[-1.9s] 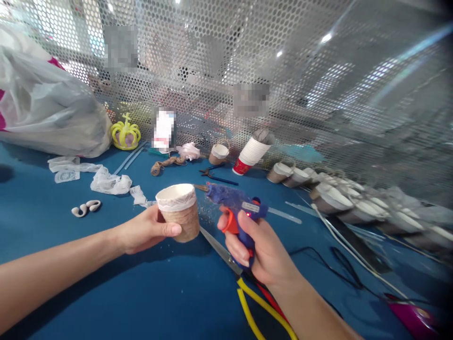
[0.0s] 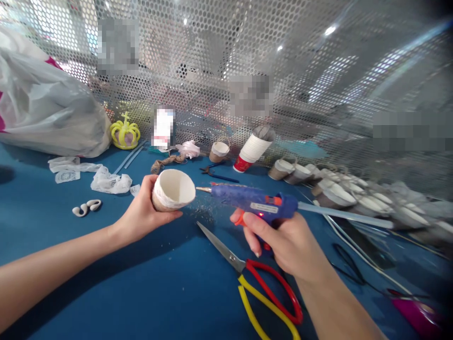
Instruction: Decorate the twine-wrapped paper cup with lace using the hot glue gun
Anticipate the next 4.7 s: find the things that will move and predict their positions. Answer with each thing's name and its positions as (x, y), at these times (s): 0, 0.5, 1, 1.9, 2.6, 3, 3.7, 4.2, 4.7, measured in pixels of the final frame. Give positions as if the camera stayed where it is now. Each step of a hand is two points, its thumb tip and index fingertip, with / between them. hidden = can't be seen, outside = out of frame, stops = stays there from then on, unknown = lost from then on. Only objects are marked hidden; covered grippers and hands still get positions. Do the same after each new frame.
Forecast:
twine-wrapped paper cup with lace trim: (173, 192) (173, 193) (173, 194) (173, 195) (175, 193) (176, 195) (174, 199) (179, 213) (181, 218)
blue hot glue gun: (255, 202) (247, 203) (252, 201) (243, 197) (253, 199) (244, 203) (238, 200) (232, 205) (233, 207)
left hand: (180, 211)/(164, 182) (179, 210)/(162, 183) (178, 209)/(165, 178) (182, 214)/(177, 190) (180, 212)/(168, 181) (181, 213)/(169, 182) (183, 217)/(178, 186) (183, 217)/(192, 201) (182, 219)/(198, 211)
right hand: (241, 211)/(234, 221) (234, 213)/(232, 227) (243, 210)/(236, 223) (238, 203)/(228, 220) (241, 210)/(234, 221) (237, 210)/(233, 224) (230, 206)/(222, 222) (227, 209)/(215, 223) (221, 214)/(216, 227)

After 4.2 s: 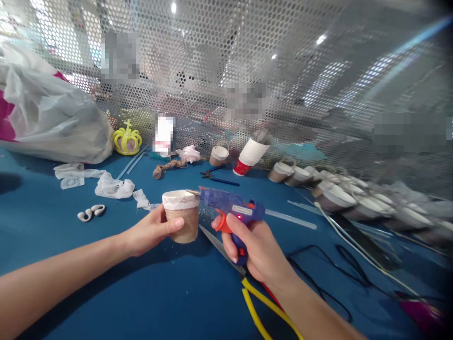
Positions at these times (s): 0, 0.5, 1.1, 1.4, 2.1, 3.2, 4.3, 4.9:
twine-wrapped paper cup with lace trim: (181, 215) (184, 220) (183, 206) (186, 220) (187, 224) (187, 225) stops
blue hot glue gun: (232, 207) (233, 208) (253, 209) (251, 199) (257, 214) (258, 212) (253, 213) (253, 212)
left hand: (185, 219)/(194, 204) (185, 221)/(200, 213) (184, 230)/(183, 193) (179, 243)/(192, 211) (181, 246)/(192, 218) (176, 244)/(194, 214) (170, 241)/(193, 215) (169, 241)/(193, 215)
right hand: (227, 211)/(216, 225) (222, 215)/(217, 229) (241, 220)/(241, 235) (247, 211)/(245, 219) (247, 226)/(273, 251) (246, 224)/(268, 248) (247, 228)/(257, 240) (249, 227)/(255, 239)

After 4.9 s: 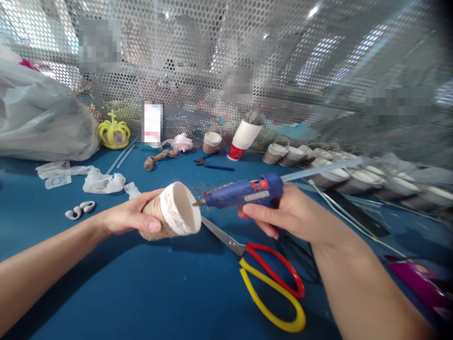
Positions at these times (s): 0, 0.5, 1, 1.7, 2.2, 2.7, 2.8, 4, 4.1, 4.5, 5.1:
twine-wrapped paper cup with lace trim: (173, 212) (172, 206) (173, 219) (173, 220) (175, 203) (176, 205) (177, 204) (175, 201) (176, 201) (177, 203) (178, 208)
blue hot glue gun: (246, 192) (249, 187) (252, 188) (250, 192) (255, 189) (250, 187) (256, 181) (243, 184) (242, 188) stops
left hand: (157, 229)/(184, 202) (158, 227)/(183, 197) (156, 233)/(186, 210) (153, 235)/(187, 210) (169, 233)/(179, 188) (167, 226)/(183, 197) (166, 225)/(182, 195) (166, 221)/(179, 187) (169, 221)/(179, 188) (172, 225)/(179, 193) (171, 231)/(183, 196)
right hand: (242, 207)/(249, 219) (243, 205)/(247, 217) (243, 204)/(244, 213) (243, 209)/(248, 220) (248, 206)/(257, 221) (246, 201)/(246, 210) (251, 196)/(246, 204) (236, 198)/(240, 209) (236, 201)/(242, 213) (234, 202)/(247, 217) (239, 203)/(246, 214)

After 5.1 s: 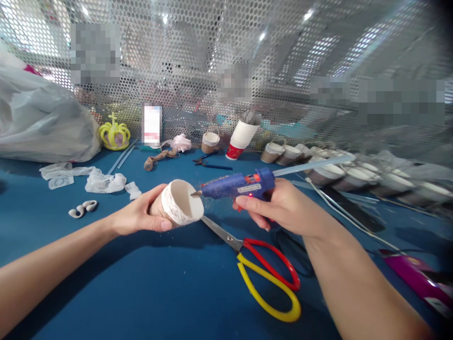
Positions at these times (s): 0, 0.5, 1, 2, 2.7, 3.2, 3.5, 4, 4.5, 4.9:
twine-wrapped paper cup with lace trim: (178, 204) (178, 208) (178, 217) (176, 216) (176, 212) stops
blue hot glue gun: (239, 185) (241, 188) (240, 185) (244, 185) (246, 187) (247, 187) (250, 185) (249, 187) (241, 187) (240, 185)
left hand: (171, 225)/(182, 193) (167, 227)/(187, 200) (166, 232)/(188, 207) (163, 230)/(186, 205) (163, 226)/(185, 203) stops
right hand: (234, 198)/(242, 208) (236, 200)/(245, 209) (235, 202)/(243, 209) (240, 197)/(248, 209) (241, 201)/(253, 212) (241, 202)/(250, 214) (243, 200)/(251, 210) (242, 201)/(251, 211) (236, 204)/(242, 211) (236, 201)/(240, 209)

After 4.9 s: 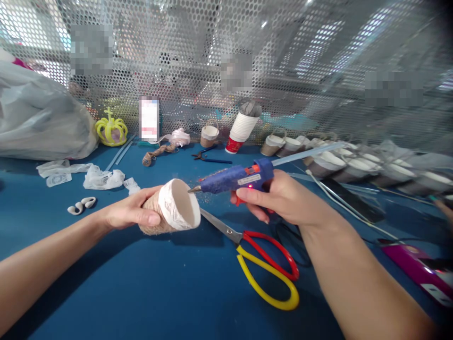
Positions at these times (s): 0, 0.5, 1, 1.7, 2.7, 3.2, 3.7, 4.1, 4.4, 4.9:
twine-wrapped paper cup with lace trim: (172, 207) (173, 199) (172, 194) (172, 194) (172, 199) (172, 206) (172, 209) (172, 202) (171, 194) (174, 195)
blue hot glue gun: (239, 178) (241, 183) (232, 170) (237, 172) (236, 180) (236, 179) (235, 180) (236, 178) (236, 180) (244, 169)
left hand: (157, 221)/(184, 197) (162, 221)/(181, 188) (161, 217)/(182, 185) (163, 217)/(179, 184) (162, 218)/(183, 192) (161, 223)/(186, 197) (159, 223)/(184, 199) (162, 221)/(184, 193) (165, 215)/(175, 183) (171, 223)/(177, 183)
right hand: (235, 194)/(239, 202) (236, 197)/(242, 204) (234, 176)/(230, 189) (232, 184)/(234, 199) (230, 194)/(239, 204) (229, 194)/(237, 204) (231, 196)/(239, 203) (230, 194)/(238, 203) (231, 194)/(239, 205) (236, 182)/(237, 194)

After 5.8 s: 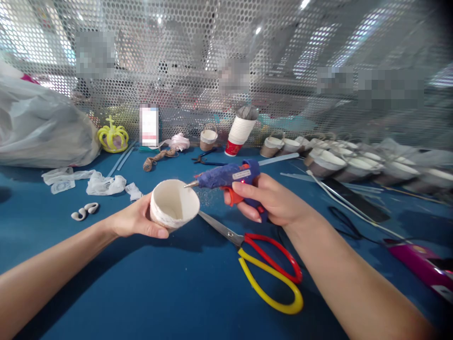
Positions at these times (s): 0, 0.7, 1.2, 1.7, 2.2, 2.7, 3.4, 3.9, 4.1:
twine-wrapped paper cup with lace trim: (174, 205) (176, 205) (169, 191) (176, 207) stops
blue hot glue gun: (231, 176) (235, 175) (228, 186) (239, 174) (233, 184) (233, 185) (242, 173) (239, 176) (239, 177)
left hand: (168, 237)/(182, 198) (173, 235)/(180, 192) (175, 212)/(164, 177) (168, 238)/(182, 199) (171, 232)/(182, 197) (173, 236)/(185, 195) (165, 228)/(182, 200) stops
right hand: (229, 187)/(230, 203) (230, 188)/(232, 200) (223, 200)/(235, 210) (236, 186)/(236, 198) (227, 198)/(242, 209) (227, 201)/(240, 208) (236, 185)/(242, 195) (231, 189)/(244, 201) (232, 188)/(244, 202)

